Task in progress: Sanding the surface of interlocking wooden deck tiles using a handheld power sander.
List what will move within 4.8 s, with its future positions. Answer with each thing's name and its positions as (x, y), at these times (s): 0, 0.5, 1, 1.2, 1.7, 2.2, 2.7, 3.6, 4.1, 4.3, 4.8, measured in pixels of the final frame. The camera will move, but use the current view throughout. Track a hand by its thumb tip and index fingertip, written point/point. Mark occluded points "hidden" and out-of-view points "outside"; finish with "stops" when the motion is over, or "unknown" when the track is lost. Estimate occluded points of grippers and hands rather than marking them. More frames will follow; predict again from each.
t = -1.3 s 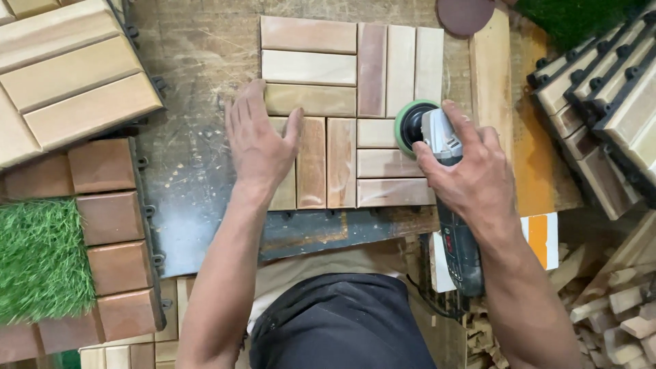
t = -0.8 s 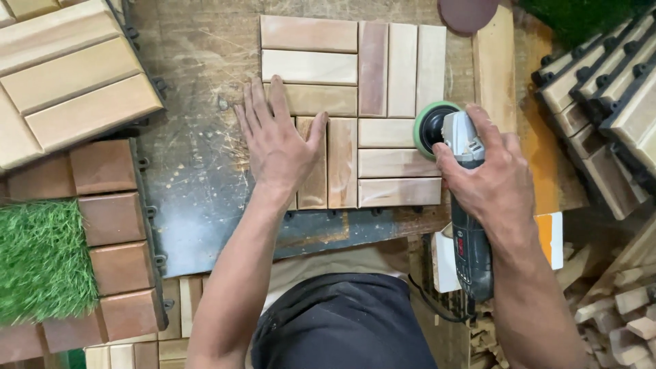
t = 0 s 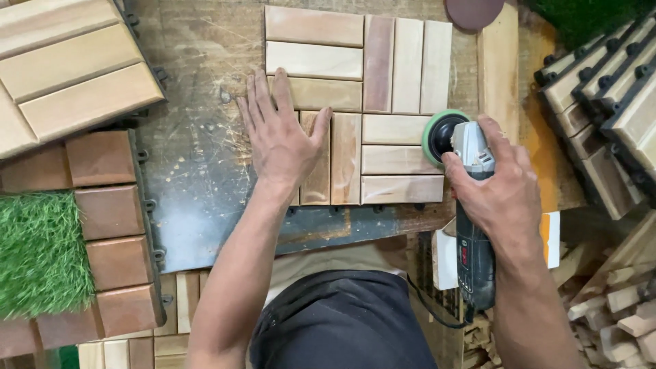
handheld power sander with green pad: (473, 187) (420, 185) (439, 186) (456, 186) (432, 187) (442, 190) (441, 201) (448, 231) (420, 229) (457, 222) (472, 188)
left hand: (330, 109)/(277, 69) (310, 104)/(278, 70) stops
right hand: (449, 155)/(483, 117) (388, 168)/(417, 115) (408, 168)/(439, 118) (428, 164)/(463, 121) (401, 171)/(436, 119) (413, 172)/(446, 124) (411, 183)/(446, 136) (421, 213)/(457, 169) (388, 218)/(418, 165) (427, 205)/(460, 158) (448, 156)/(481, 120)

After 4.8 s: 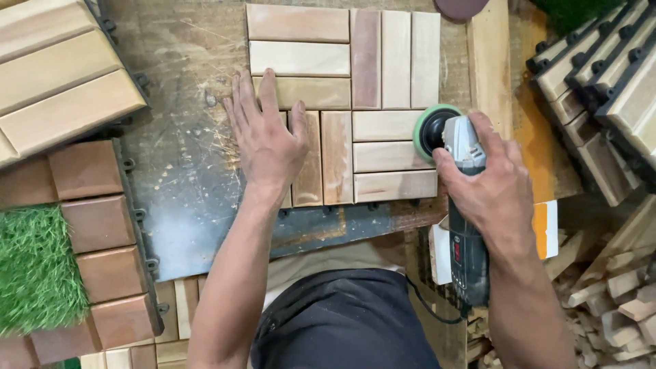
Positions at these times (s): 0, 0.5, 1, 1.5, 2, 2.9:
handheld power sander with green pad: (466, 182) (455, 145) (409, 138) (399, 86) (404, 40) (414, 129)
right hand: (440, 151)/(473, 112) (425, 111)/(458, 69) (375, 114)/(399, 60) (363, 57)/(386, 6) (369, 5)/outside (379, 118)/(397, 55)

